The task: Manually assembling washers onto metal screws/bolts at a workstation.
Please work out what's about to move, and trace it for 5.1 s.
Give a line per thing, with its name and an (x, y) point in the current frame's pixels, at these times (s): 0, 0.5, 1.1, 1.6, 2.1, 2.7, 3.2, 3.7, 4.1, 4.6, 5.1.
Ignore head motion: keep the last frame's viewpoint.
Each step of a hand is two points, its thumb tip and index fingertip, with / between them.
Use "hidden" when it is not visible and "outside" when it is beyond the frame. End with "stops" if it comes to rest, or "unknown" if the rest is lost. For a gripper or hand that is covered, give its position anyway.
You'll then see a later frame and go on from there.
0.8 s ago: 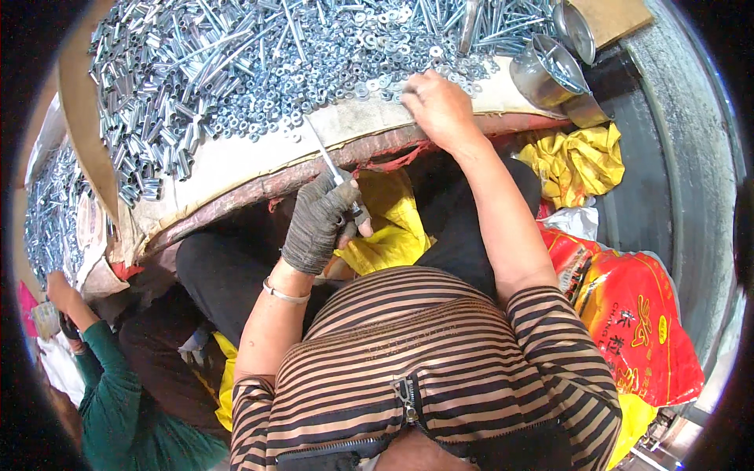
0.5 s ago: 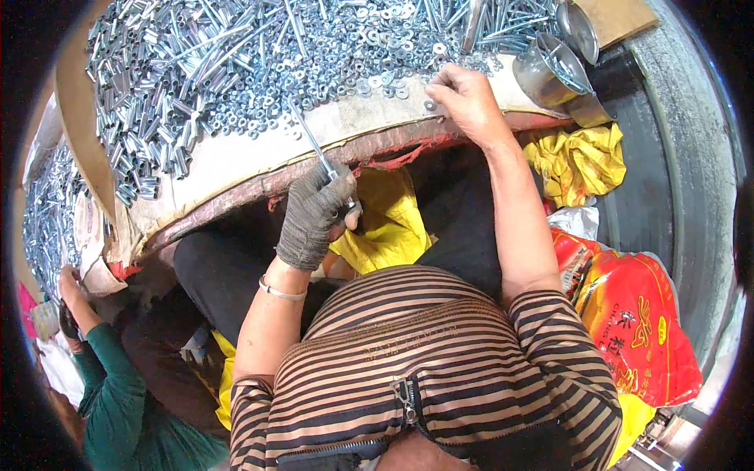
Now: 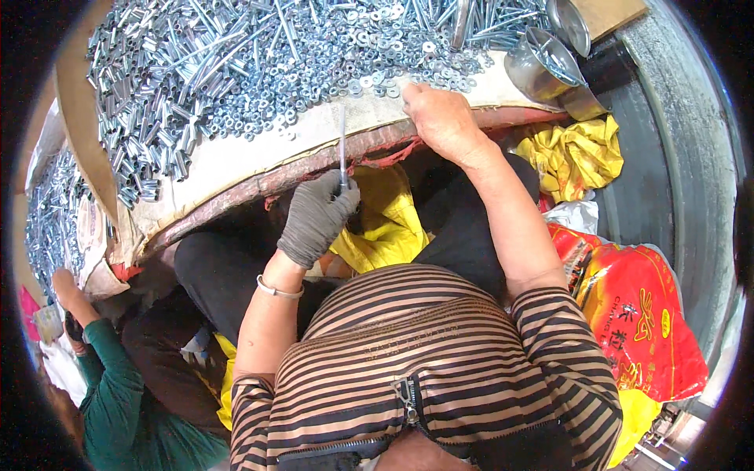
long steel bolt with sleeve: (343, 159) (372, 176) (349, 151) (355, 150) (376, 157) (309, 153) (319, 139) (240, 153) (320, 131) (274, 141) (355, 144)
small steel washer: (405, 87) (402, 137) (347, 170) hidden hidden hidden hidden hidden hidden hidden hidden
small steel nut: hidden hidden (372, 86) (365, 108) (405, 122) (358, 143) (319, 163) (318, 161) (318, 160) (332, 160) (344, 161)
left hand: (358, 190)/(353, 189) (361, 205)/(351, 194) (356, 190)/(351, 186) (347, 192)/(337, 187) (360, 185)/(350, 179) (320, 167)/(315, 163) (331, 176)/(332, 177) (264, 162)/(257, 165) (338, 179)/(336, 175) (289, 161)/(285, 163) (347, 180)/(340, 175)
right hand: (409, 109)/(417, 100) (398, 127)/(395, 136) (367, 92)/(388, 85) (373, 112)/(365, 108) (410, 127)/(404, 118) (324, 155)/(298, 150) (318, 151)/(317, 150) (285, 182)/(298, 160) (313, 148)/(311, 146) (335, 127)/(296, 129) (336, 128)/(348, 130)

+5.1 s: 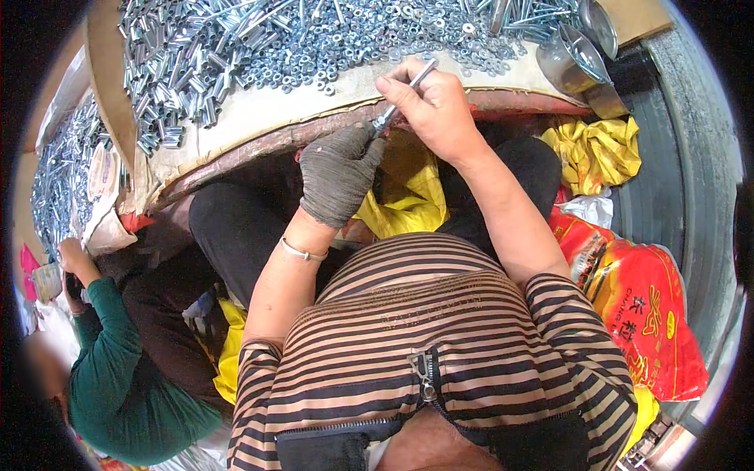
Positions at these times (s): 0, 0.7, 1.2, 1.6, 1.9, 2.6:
long steel bolt with sleeve: (395, 106) (405, 120) (383, 160) hidden hidden hidden
long steel bolt: outside outside outside outside outside (411, 101)
small steel nut: (381, 122) (397, 131) hidden hidden hidden hidden
left hand: (382, 141)/(375, 136) (395, 143)/(384, 143) (394, 150)/(387, 147) (325, 105)/(344, 105) (308, 99)/(334, 94) (327, 113)/(350, 113)
right hand: (380, 86)/(388, 92) (392, 106)/(406, 122) (403, 124)/(415, 123) (342, 11)/(356, 11) outside (472, 94)/(450, 87)

